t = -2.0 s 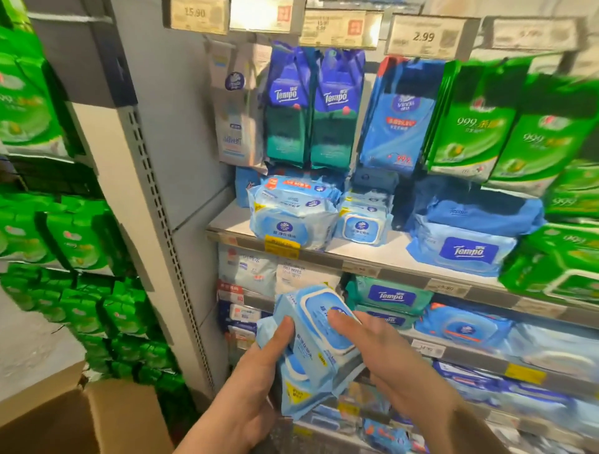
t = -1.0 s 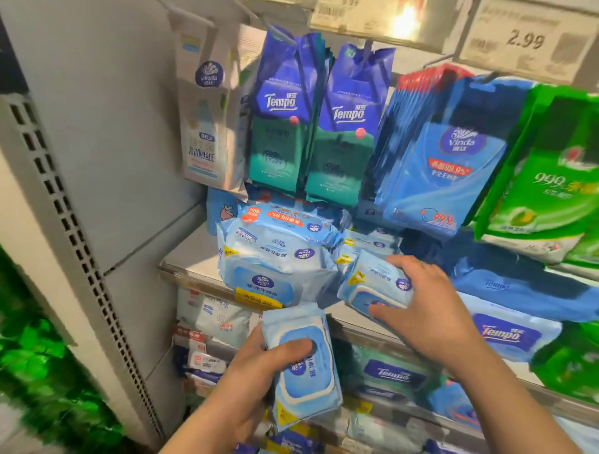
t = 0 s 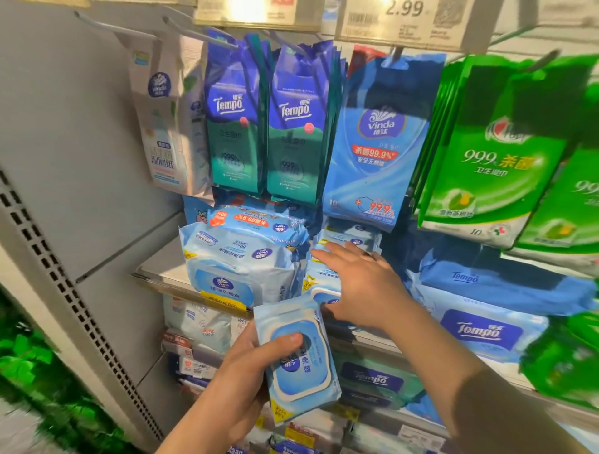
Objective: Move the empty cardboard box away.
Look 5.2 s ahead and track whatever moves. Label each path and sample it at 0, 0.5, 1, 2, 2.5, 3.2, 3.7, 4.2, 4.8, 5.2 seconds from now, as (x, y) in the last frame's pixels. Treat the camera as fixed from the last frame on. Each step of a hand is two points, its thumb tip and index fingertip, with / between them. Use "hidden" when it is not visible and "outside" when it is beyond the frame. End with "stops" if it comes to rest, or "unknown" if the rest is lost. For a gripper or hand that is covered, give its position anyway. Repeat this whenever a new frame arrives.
small light-blue wet wipes pack: (328, 284) hidden hidden (340, 299) stops
small light-blue wet wipes pack: (297, 359) (325, 299) (359, 263) (366, 231) (351, 233) stops
left hand: (303, 345)/(301, 314) (312, 263)/(321, 262) (326, 260)/(342, 271) (358, 206)/(348, 215) (348, 254)/(340, 231) (331, 297)/(318, 262) (323, 311)/(302, 277) (241, 407)/(253, 364) outside outside
right hand: (317, 303)/(313, 242) (363, 280)/(352, 279) (382, 245)/(370, 255) (356, 233)/(374, 227) (348, 243)/(372, 223) (357, 245)/(386, 233) (353, 261)/(384, 260) (303, 353)/(313, 321) outside outside

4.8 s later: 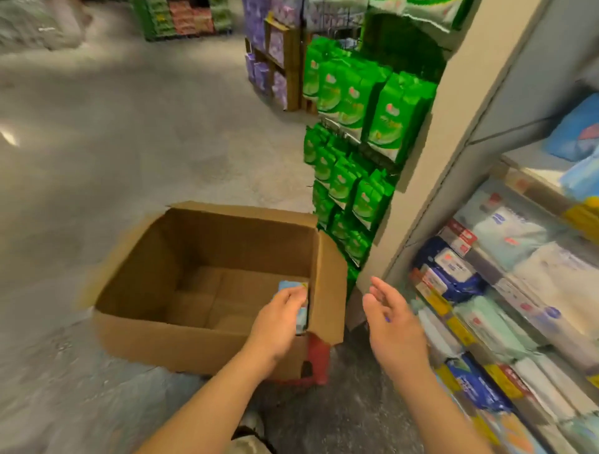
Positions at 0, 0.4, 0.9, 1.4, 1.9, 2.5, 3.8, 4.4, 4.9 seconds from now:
large light-blue wet wipes pack: (294, 301) (294, 301) (287, 300) (268, 295) (273, 206) (476, 152) outside (591, 113) (562, 114)
left hand: (305, 290)/(312, 298) (231, 263)/(239, 272) (262, 294)/(265, 299) (261, 283)/(268, 304) (266, 197)/(259, 205) (454, 176)/(439, 138) (592, 143)/(555, 139) (551, 147)/(516, 146) (382, 182)/(364, 172)
right hand: (366, 296)/(368, 276) (272, 274)/(279, 265) (282, 301)/(303, 300) (264, 294)/(275, 291) (273, 218)/(292, 195) (490, 184)/(500, 131) (560, 162)/outside (563, 150)/(563, 137) (395, 171)/(390, 160)

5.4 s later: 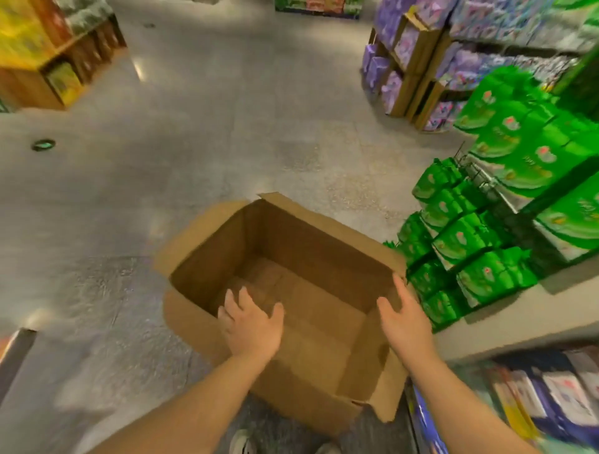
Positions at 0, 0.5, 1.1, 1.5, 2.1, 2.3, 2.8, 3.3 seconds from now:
open brown cardboard box: (290, 304) (298, 297) (100, 258) outside outside outside outside outside
left hand: (277, 301)/(241, 288) (289, 367)/(276, 364) (103, 336)/(87, 344) outside outside outside outside outside
right hand: (381, 295)/(397, 271) (362, 348)/(364, 350) (181, 298)/(187, 290) (38, 266)/(49, 273) outside/(11, 190) outside outside (12, 237)/(15, 238)

